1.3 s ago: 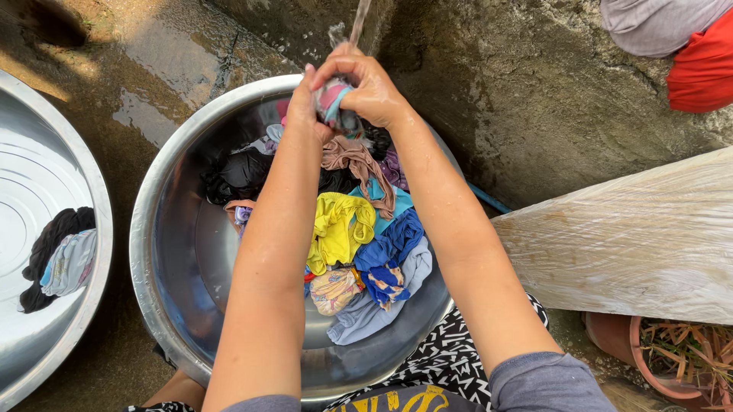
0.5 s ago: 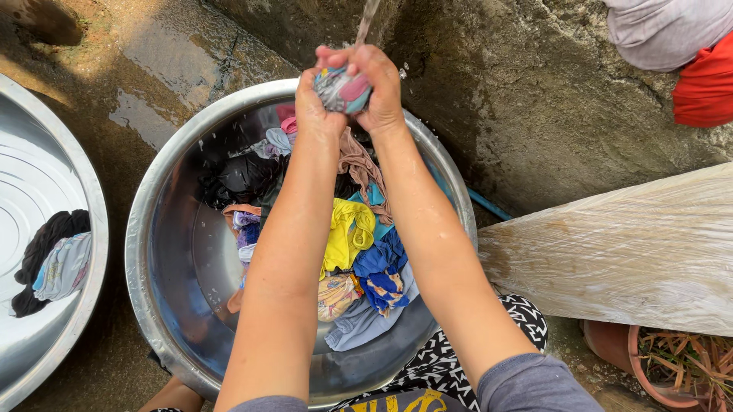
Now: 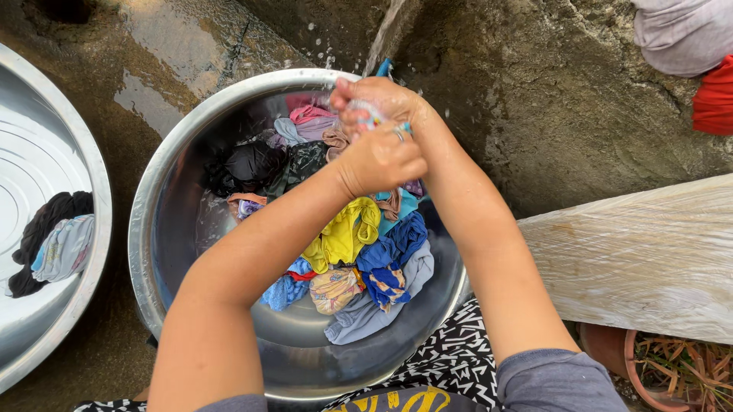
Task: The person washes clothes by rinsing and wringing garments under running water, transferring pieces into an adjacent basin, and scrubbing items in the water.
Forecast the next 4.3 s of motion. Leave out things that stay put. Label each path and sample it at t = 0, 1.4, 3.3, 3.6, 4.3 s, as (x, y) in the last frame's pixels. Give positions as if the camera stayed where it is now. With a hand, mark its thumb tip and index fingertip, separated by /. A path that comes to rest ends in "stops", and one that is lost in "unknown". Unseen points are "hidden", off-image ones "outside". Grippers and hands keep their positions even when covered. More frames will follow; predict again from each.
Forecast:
gray, pink and teal patterned garment: (370, 117) outside hidden hidden hidden
light blue cloth: (284, 291) (284, 291) (355, 101) (321, 79) (357, 99)
left hand: (411, 172)/(407, 170) outside unknown
right hand: (348, 77)/(342, 98) (153, 234)/(144, 200) (351, 114)/(385, 50) (364, 61)/(366, 54) (373, 58)/(366, 72)

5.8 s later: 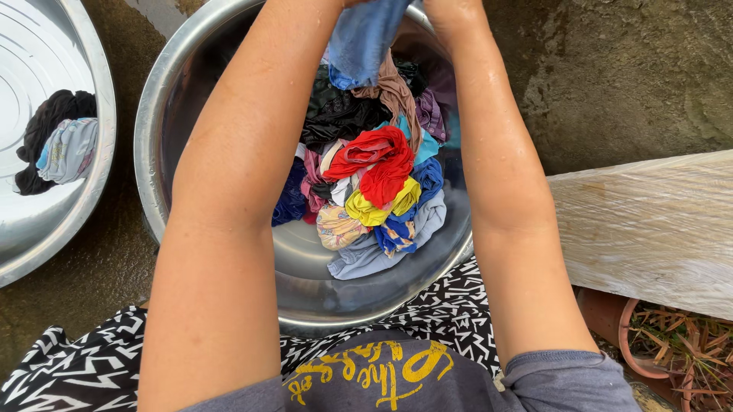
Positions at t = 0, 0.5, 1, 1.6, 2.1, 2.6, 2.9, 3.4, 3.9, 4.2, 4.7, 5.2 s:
light blue cloth: (363, 40) (379, 34) outside (397, 7) outside outside outside (337, 96) (295, 155) (144, 143) hidden hidden
red garment: (374, 162) (374, 162) (374, 162) (374, 162) (374, 162) (374, 162) (374, 162) (374, 162) (374, 162) (374, 162) (374, 162) (385, 187)
right hand: (398, 18)/(410, 2) outside outside outside outside outside outside (356, 32)/(364, 29) (325, 110)/(320, 113) (191, 83)/(195, 72) (310, 110)/(312, 96) (383, 198)/(394, 172)

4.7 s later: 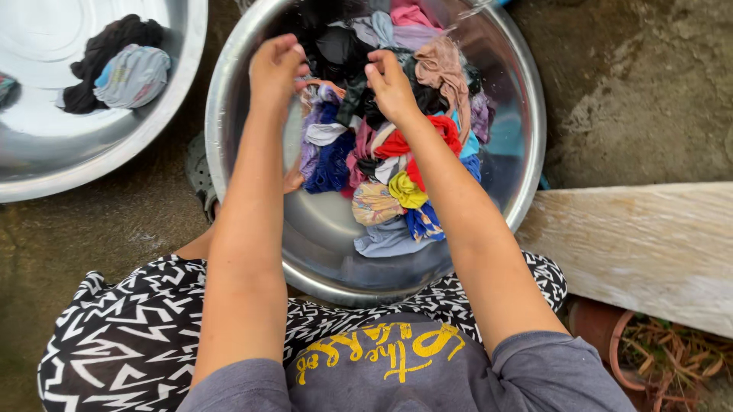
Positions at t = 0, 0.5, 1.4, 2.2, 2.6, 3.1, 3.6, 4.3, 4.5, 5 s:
tan floral garment: (376, 203) (376, 203) (381, 193) (427, 51) (427, 49) (475, 5) outside outside outside outside
bunch of navy, lilac and orange garments: (324, 143) (324, 143) (338, 131) (348, 132) stops
red garment: (426, 141) (431, 157) (444, 161) stops
black and white patterned garment: hidden hidden hidden (403, 88) (417, 96) (404, 197) stops
left hand: (295, 52)/(286, 40) (321, 182)/(309, 163) (344, 143)/(328, 99) (382, 57)/(374, 52) (368, 33)/(361, 35) outside outside outside outside outside
right hand: (366, 71)/(370, 58) (414, 174)/(431, 150) (385, 157)/(391, 164) (465, 93)/(465, 86) (373, 142)/(376, 128) (437, 62)/(455, 41) outside outside outside outside

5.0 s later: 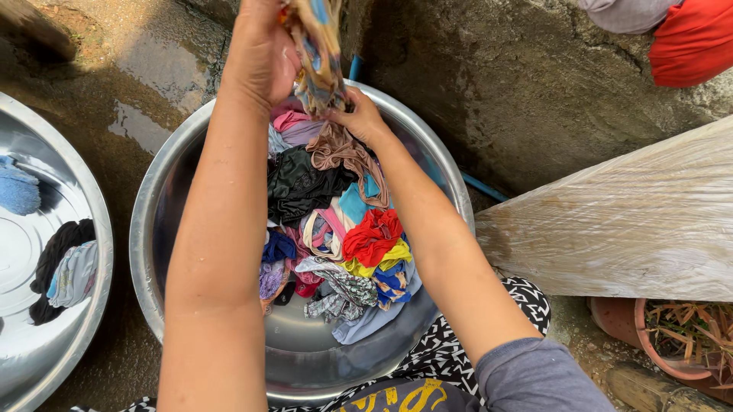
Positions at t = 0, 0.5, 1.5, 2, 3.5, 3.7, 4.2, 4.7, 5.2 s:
tan floral garment: (317, 55) (321, 94) (317, 85) (331, 74) (317, 77) (349, 98) (341, 68) (312, 77) (353, 79)
left hand: outside/(304, 14) (308, 53)/(324, 62) (216, 22)/(240, 35) (313, 31)/(341, 23) (196, 13)/(267, 11) (296, 56)/(330, 72) (347, 3)/(342, 39) (241, 18)/(270, 38) (322, 51)/(346, 56)
right hand: (323, 106)/(329, 86) (293, 79)/(298, 86) (443, 78)/(427, 82) (373, 117)/(373, 98) (359, 102)/(358, 71) (367, 97)/(360, 59) (358, 106)/(360, 82) (333, 81)/(349, 32) (379, 51)/(355, 47)

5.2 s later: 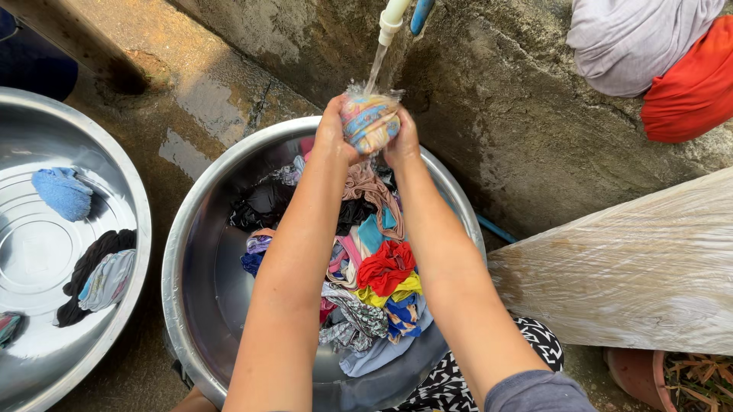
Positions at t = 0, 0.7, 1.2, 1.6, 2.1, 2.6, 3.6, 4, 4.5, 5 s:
tan floral garment: (370, 121) (359, 113) (371, 148) (343, 194) (317, 239) (75, 302) (114, 311) stops
bunch of navy, lilac and orange garments: (257, 252) (257, 252) (257, 252) (257, 252) (257, 252) (257, 252) (287, 281) (289, 299) (287, 309) (232, 245)
left hand: (346, 96)/(366, 102) (329, 90)/(348, 83) (398, 193)/(398, 190) (392, 193)/(392, 189) (308, 237)/(301, 237) (68, 302)/(36, 319) (305, 321)/(291, 308) (315, 352)/(309, 335) (282, 283)/(276, 281) (210, 245)/(204, 233)
right hand: (396, 98)/(375, 94) (396, 86)/(379, 90) (339, 130)/(351, 142) (317, 150)/(318, 145) (329, 216)/(319, 224) (125, 271)/(127, 233) (347, 309)/(338, 301) (321, 318)/(304, 307) (289, 272)/(285, 267) (250, 215)/(256, 204)

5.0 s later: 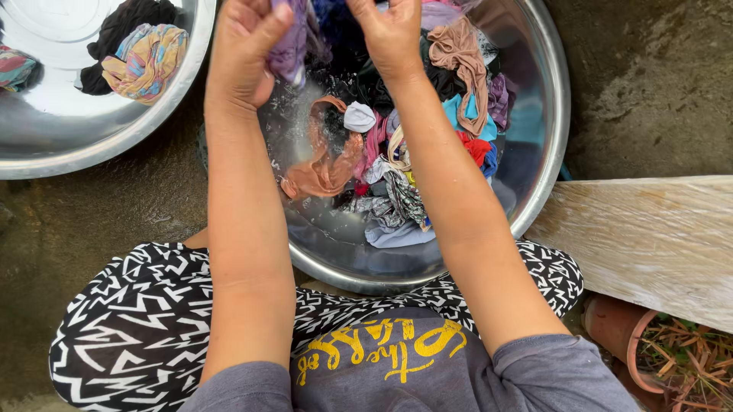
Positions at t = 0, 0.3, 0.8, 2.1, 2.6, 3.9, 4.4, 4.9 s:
bunch of navy, lilac and orange garments: (305, 40) (312, 104) (318, 158) outside outside outside outside outside
left hand: (293, 15)/outside (315, 153)/(310, 135) (337, 138)/(324, 148) outside outside outside outside outside
right hand: (338, 7)/outside (328, 168)/(330, 147) (347, 144)/(352, 143) outside outside outside outside outside

